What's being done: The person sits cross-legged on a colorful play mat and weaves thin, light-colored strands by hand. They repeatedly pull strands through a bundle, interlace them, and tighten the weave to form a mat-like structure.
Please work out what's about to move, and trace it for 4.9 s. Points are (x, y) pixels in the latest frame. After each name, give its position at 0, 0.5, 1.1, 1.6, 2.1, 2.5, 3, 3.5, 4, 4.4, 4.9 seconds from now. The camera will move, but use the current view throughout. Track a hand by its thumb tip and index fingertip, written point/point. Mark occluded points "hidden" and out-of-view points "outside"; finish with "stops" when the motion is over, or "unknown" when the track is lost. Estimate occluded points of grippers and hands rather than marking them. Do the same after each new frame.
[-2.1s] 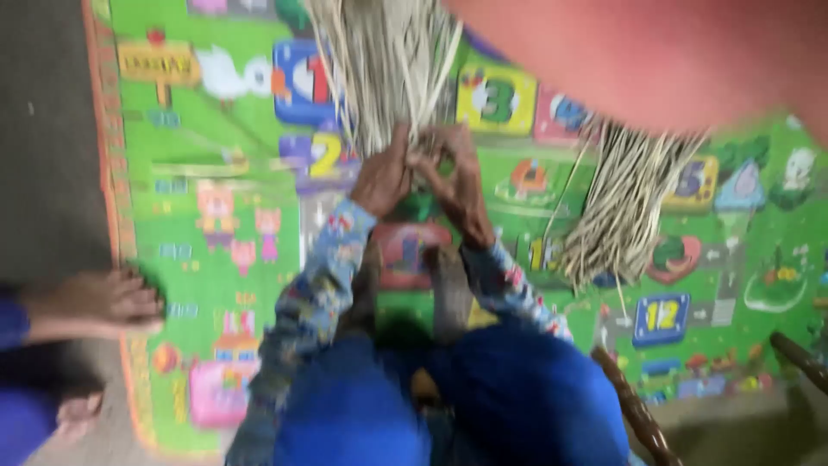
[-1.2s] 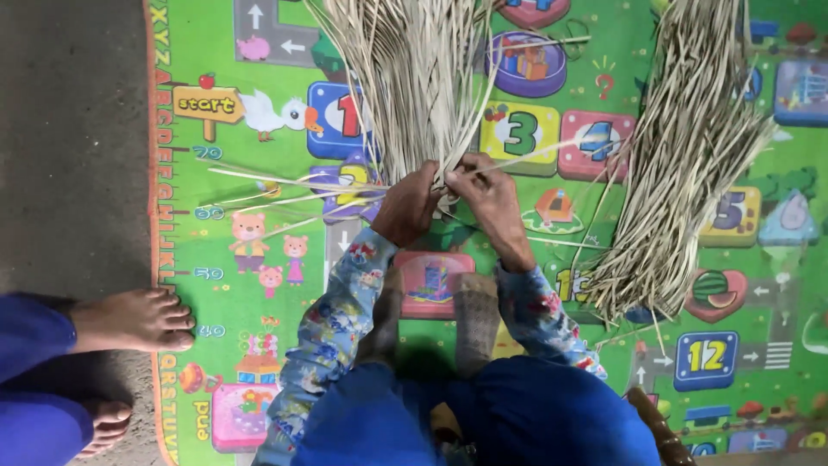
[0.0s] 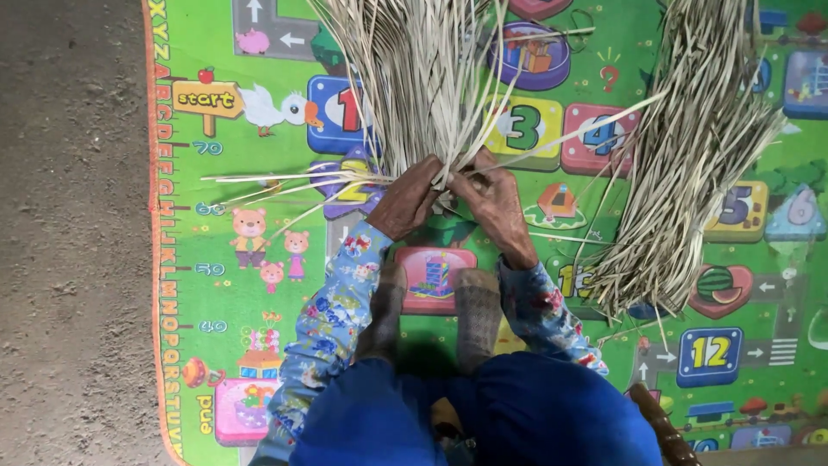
small bunch of interlaced straw strands: (444, 176) (448, 177) (446, 183) (446, 186) (441, 183) (445, 189) (440, 190) (434, 190) (434, 197) (428, 194) (422, 198)
left hand: (444, 193)/(439, 161) (449, 194)/(449, 161) (454, 199)/(462, 167) (453, 196)/(465, 170) (446, 196)/(455, 181) (445, 202)/(449, 188) (426, 195)/(439, 181) (409, 196)/(428, 186) (360, 126)/(373, 125) (398, 161)/(397, 154) (419, 186)/(423, 198)
right hand: (442, 178)/(444, 157) (454, 171)/(454, 148) (441, 175)/(439, 168) (444, 172)/(446, 171) (427, 186)/(432, 149) (543, 125)/(521, 131) (643, 144)/(698, 148) (439, 196)/(446, 164) (445, 205)/(431, 212) (436, 196)/(421, 200) (424, 208)/(411, 213)

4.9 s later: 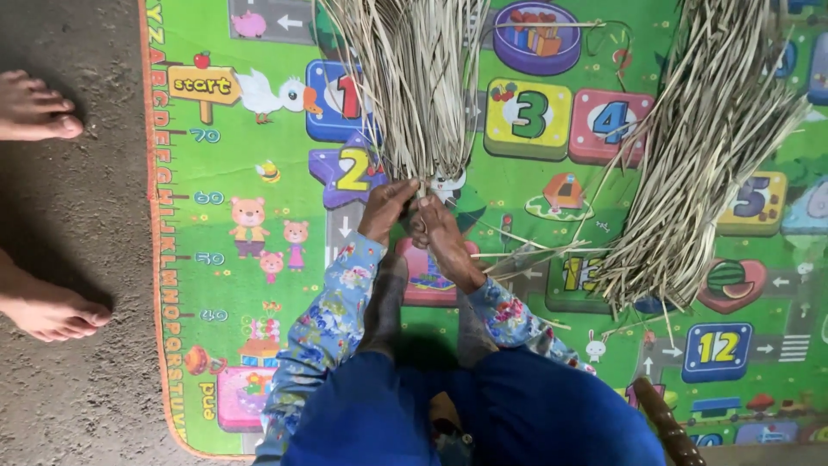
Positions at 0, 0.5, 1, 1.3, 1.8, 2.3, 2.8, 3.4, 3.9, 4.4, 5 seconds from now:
small bunch of interlaced straw strands: (422, 189) (415, 183) (413, 180) (413, 180) (407, 180) (420, 177) (411, 189) (406, 175) (399, 175) (402, 181) (405, 180)
left hand: (419, 176)/(424, 189) (406, 178)/(410, 180) (406, 173)/(412, 175) (409, 174)/(410, 193) (391, 173)/(385, 186) (419, 187)/(420, 185) (395, 190)/(393, 203) (394, 172)/(399, 178) (385, 166)/(372, 148) (393, 182)/(394, 177) (399, 180)/(405, 180)
right hand: (424, 199)/(411, 205) (456, 167)/(454, 152) (454, 153)/(452, 152) (438, 168)/(434, 164) (444, 164)/(438, 159) (430, 176)/(426, 171) (473, 136)/(466, 132) (414, 171)/(412, 177) (418, 175)/(413, 172) (410, 184)/(408, 185) (415, 190)/(411, 191)

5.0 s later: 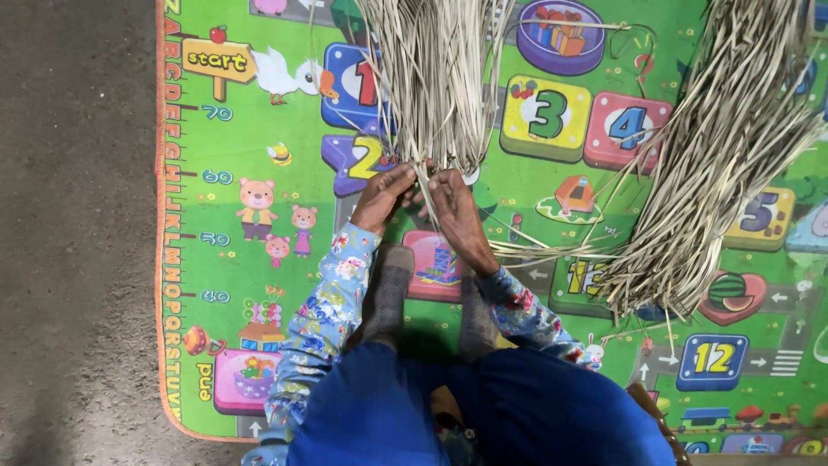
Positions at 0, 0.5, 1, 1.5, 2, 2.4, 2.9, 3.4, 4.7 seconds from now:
left hand: (414, 172)/(421, 172) (418, 173)/(422, 175) (425, 175)/(429, 172) (428, 176)/(432, 176) (427, 178)/(425, 184) (429, 176)/(427, 177) (430, 181)/(426, 192) (419, 148)/(418, 147) (423, 111)/(435, 109)
right hand: (433, 183)/(428, 184) (449, 163)/(446, 160) (435, 179)/(428, 181) (445, 170)/(444, 162) (431, 178)/(431, 164) (427, 177)/(430, 167) (435, 174)/(437, 169) (421, 184)/(428, 180) (426, 189)/(438, 176)

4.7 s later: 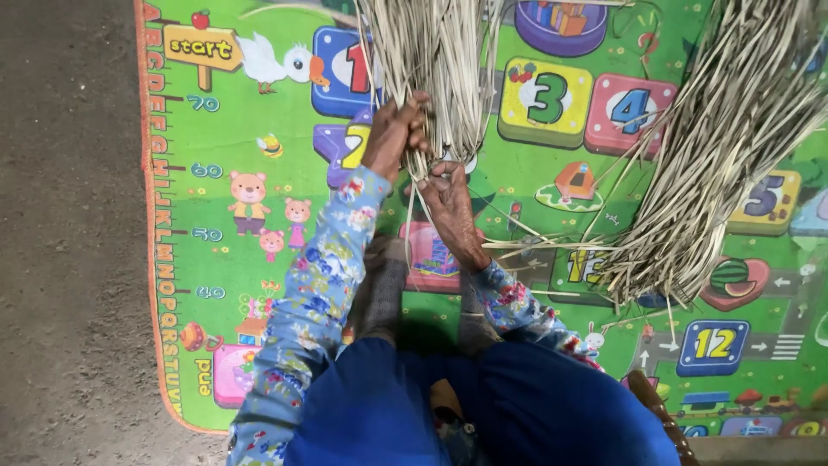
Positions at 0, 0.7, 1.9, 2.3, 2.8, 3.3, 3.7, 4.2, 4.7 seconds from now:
large bundle of pale straw strands: (433, 62) hidden (466, 86) stops
right hand: (420, 181)/(432, 167) (419, 185)/(413, 172) (421, 173)/(413, 166) (413, 176)/(408, 169) (407, 178)/(417, 165) (415, 177)/(416, 170) (419, 175)/(420, 171) (420, 176)/(423, 173) (414, 171)/(417, 169)

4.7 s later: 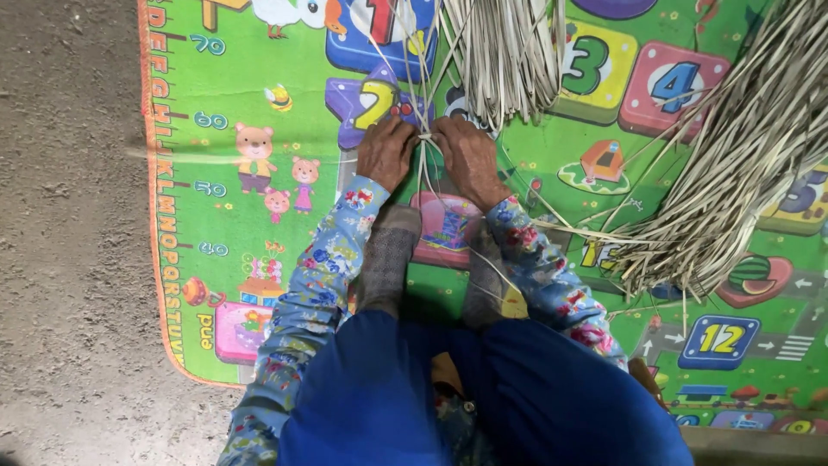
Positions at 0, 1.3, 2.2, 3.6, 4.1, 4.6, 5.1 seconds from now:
left hand: (416, 138)/(412, 139) (421, 133)/(419, 131) (421, 133)/(418, 133) (422, 132)/(421, 131) stops
right hand: (431, 135)/(435, 133) (429, 155)/(434, 147) (428, 113)/(424, 122) (426, 126)/(424, 118) (433, 155)/(423, 142) (431, 145)/(420, 135) (424, 133)/(421, 129)

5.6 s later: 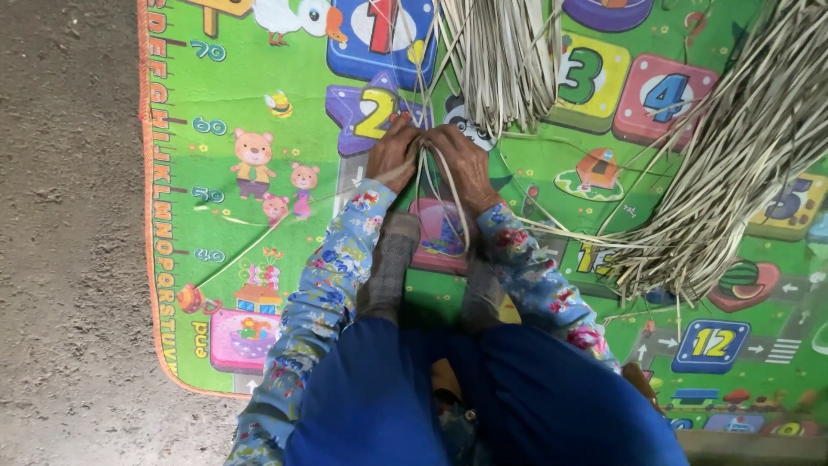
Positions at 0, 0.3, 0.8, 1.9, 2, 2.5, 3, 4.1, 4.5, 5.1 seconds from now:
right hand: (428, 142)/(423, 137) (424, 133)/(423, 131) (431, 137)/(424, 132) (442, 150)/(444, 146) (443, 149)/(443, 141) (438, 136)/(433, 133) (445, 137)/(437, 129) (440, 159)/(432, 144) (418, 188)/(422, 164) (534, 100)/(553, 55)

